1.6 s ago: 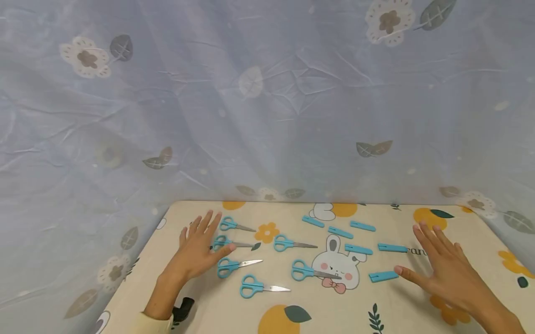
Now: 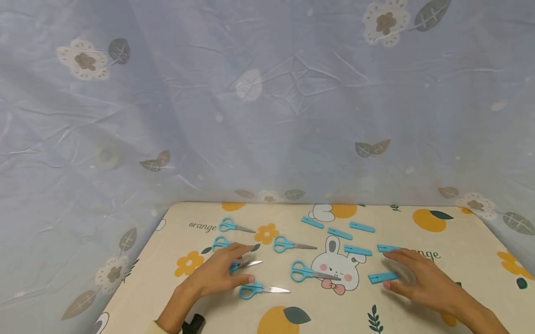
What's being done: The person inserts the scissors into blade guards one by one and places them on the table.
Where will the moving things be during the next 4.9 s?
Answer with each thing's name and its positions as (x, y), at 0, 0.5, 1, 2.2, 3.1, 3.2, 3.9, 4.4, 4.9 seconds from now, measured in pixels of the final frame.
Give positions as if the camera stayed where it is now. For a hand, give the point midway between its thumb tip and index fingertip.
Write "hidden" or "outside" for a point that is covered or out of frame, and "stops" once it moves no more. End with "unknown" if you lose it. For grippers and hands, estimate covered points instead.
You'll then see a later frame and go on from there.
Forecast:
blue-handled scissors: (262, 289) (262, 289) (263, 289) (260, 289) (257, 280) (257, 278) (261, 272) (266, 266) (271, 263)
blue blade guard: (383, 276) (383, 276) (383, 278) (382, 276) (382, 273) (382, 273) (380, 272) (378, 271) (374, 271)
left hand: (254, 260) (259, 274) (260, 284) (254, 292) (252, 280) (254, 279) (255, 264) (259, 259) (264, 255)
right hand: (379, 268) (374, 276) (372, 280) (373, 277) (375, 272) (376, 272) (376, 271) (374, 269) (370, 268)

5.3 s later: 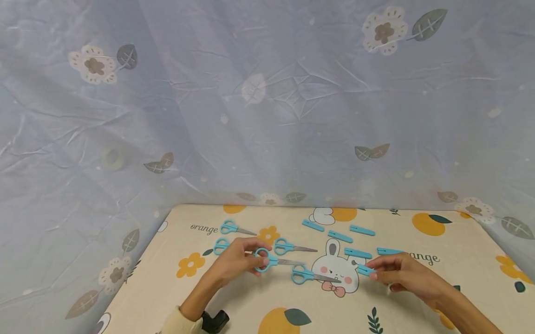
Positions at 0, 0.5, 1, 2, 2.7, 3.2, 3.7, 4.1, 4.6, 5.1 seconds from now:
blue-handled scissors: (277, 262) (283, 260) (289, 261) (297, 261) (302, 261) (304, 262) (305, 264) (306, 264) stops
blue blade guard: (370, 273) (366, 273) (360, 273) (351, 269) (348, 270) (347, 270) (345, 271) (342, 271) (338, 270) (337, 270)
left hand: (270, 254) (275, 254) (282, 255) (288, 255) (293, 254) (295, 255) (296, 256) (298, 257) stops
right hand: (366, 269) (360, 268) (354, 269) (344, 266) (343, 267) (341, 268) (340, 268) (336, 269) (333, 266) (331, 265)

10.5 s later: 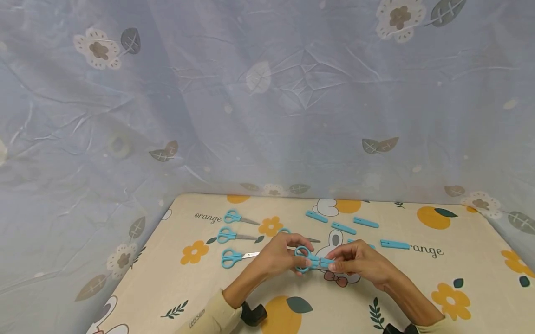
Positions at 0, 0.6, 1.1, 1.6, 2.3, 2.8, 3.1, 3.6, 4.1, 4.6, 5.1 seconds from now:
blue-handled scissors: (317, 262) (317, 266) (317, 275) (315, 281) (314, 290) stops
blue blade guard: (334, 264) (334, 270) (336, 277) (333, 287) (333, 294) stops
left hand: (312, 256) (312, 264) (314, 273) (308, 279) (304, 287) (302, 288) (301, 286) (303, 285) (305, 283) (307, 277) (304, 260)
right hand: (326, 262) (326, 267) (329, 276) (331, 285) (331, 292) (331, 294) (332, 296) (333, 296) (332, 295) (330, 289) (337, 262)

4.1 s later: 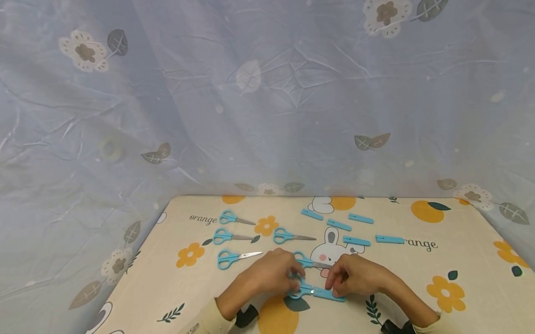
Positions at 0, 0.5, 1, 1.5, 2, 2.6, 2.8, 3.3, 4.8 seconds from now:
left hand: (302, 281) (303, 275) (300, 258) (301, 253) (305, 251) (306, 256) (306, 258) (306, 263) (302, 256)
right hand: (329, 292) (327, 286) (333, 259) (342, 243) (346, 240) stops

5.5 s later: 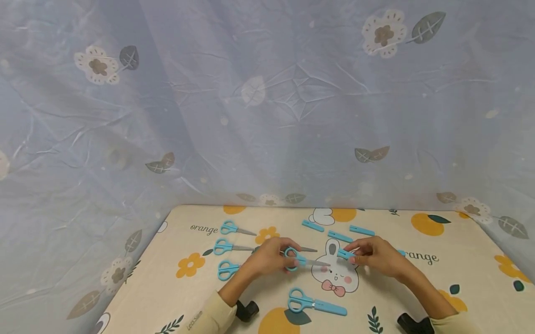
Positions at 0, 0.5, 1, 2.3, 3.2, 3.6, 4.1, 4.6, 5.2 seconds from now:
blue-handled scissors: (305, 262) (301, 255) (296, 255) (300, 257) (305, 258) (306, 258) (308, 258) stops
blue blade guard: (351, 256) (350, 259) (349, 263) (345, 265) (342, 265) (341, 265) (339, 263) stops
left hand: (298, 256) (293, 251) (287, 250) (291, 252) (296, 252) (297, 252) (299, 253) stops
right hand: (345, 255) (343, 258) (343, 261) (340, 262) (338, 262) (337, 262) (334, 259) stops

